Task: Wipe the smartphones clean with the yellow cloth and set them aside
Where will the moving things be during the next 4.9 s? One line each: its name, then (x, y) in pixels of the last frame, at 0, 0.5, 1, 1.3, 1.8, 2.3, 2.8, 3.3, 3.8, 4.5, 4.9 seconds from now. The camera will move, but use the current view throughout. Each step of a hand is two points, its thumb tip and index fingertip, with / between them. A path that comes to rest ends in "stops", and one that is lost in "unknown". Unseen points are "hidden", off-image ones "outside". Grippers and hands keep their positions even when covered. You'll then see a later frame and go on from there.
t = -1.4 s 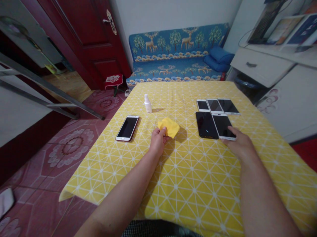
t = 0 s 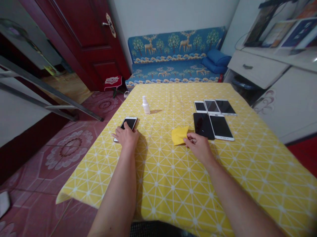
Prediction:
yellow cloth: (180, 136) (179, 135) (183, 135) (185, 136) (190, 132) (186, 139) (178, 139) (159, 125) (172, 134) stops
white smartphone with dark case: (126, 128) (139, 125) (168, 136) (174, 138) (174, 142) (173, 150) (173, 150) (174, 144) stops
left hand: (135, 129)/(124, 124) (146, 128)/(138, 116) (173, 137)/(167, 128) (173, 137)/(172, 131) (171, 136)/(172, 133) (181, 134)/(179, 127) (181, 136)/(180, 134) (162, 126)/(163, 128) (165, 138)/(176, 133) (165, 140)/(176, 129) (166, 138)/(176, 129)
right hand: (183, 138)/(184, 140) (183, 138)/(184, 140) (187, 135)/(186, 135) (186, 134)/(186, 135) (196, 130)/(195, 132) (191, 134)/(191, 135) (184, 135)/(184, 134) (174, 150)/(175, 132) (172, 163)/(172, 135) (173, 161)/(170, 139) (174, 161)/(169, 138)

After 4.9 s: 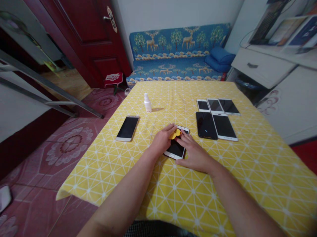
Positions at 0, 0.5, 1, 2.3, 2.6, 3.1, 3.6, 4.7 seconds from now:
yellow cloth: (176, 134) (177, 133) (177, 133) (178, 139) (179, 139) (179, 137) (176, 134) (174, 134)
white smartphone with dark case: (177, 144) (177, 144) (177, 144) (184, 130) (184, 130) (184, 131) (178, 141) (168, 149)
left hand: (169, 137)/(179, 128) (170, 136)/(179, 127) (170, 137)/(181, 128) (174, 144)/(182, 133) (173, 144)/(182, 133) (171, 142)/(182, 131) (170, 138)/(179, 129) (168, 138)/(179, 129)
right hand: (176, 160)/(172, 137) (176, 160)/(171, 138) (177, 160)/(170, 139) (182, 143)/(183, 127) (185, 142)/(185, 127) (183, 146)/(181, 131) (180, 156)/(175, 143) (170, 166)/(167, 152)

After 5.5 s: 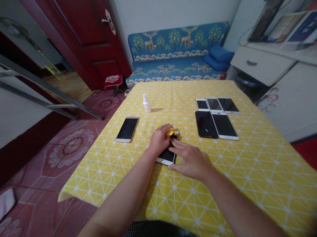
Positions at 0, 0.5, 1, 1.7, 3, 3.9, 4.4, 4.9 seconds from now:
left hand: (166, 135)/(174, 127) (167, 136)/(174, 126) (162, 132)/(170, 126) (170, 130)/(172, 132) stops

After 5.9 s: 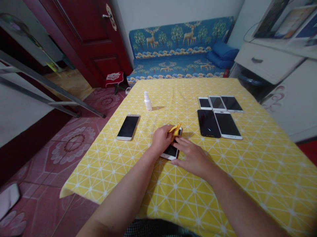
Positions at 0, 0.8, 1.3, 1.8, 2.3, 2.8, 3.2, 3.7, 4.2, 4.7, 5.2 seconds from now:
white smartphone with dark case: (171, 145) (171, 145) (171, 144) (170, 143) (171, 143) (171, 143) (174, 138) (178, 134) (183, 129) stops
left hand: (172, 131)/(176, 132) (172, 131)/(176, 131) (171, 130)/(175, 131) (163, 130)/(170, 122) (167, 134)/(174, 127) (167, 134)/(174, 126) (168, 135)/(175, 127) (170, 136)/(178, 127) (171, 137)/(180, 129) stops
right hand: (173, 160)/(169, 145) (172, 160)/(169, 145) (172, 160)/(170, 144) (173, 160)/(170, 143) (172, 159)/(170, 143) (172, 158)/(170, 142) (172, 153)/(171, 140) (174, 147)/(174, 138) (176, 141)/(178, 134) (178, 140)/(181, 134) (178, 140)/(181, 134)

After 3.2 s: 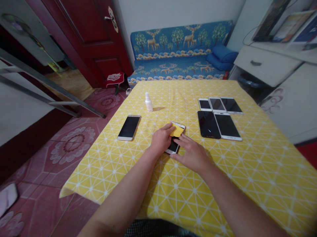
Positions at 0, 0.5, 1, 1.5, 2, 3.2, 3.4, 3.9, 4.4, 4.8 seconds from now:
white smartphone with dark case: (175, 139) (179, 135) (183, 130) (185, 129) stops
left hand: (169, 136)/(176, 127) (170, 136)/(179, 128) (172, 138)/(181, 130) (173, 138)/(181, 130) stops
right hand: (172, 153)/(172, 141) (175, 148)/(174, 138) (177, 142)/(178, 135) (178, 140)/(181, 134) (178, 140)/(181, 134) (180, 143)/(182, 135) stops

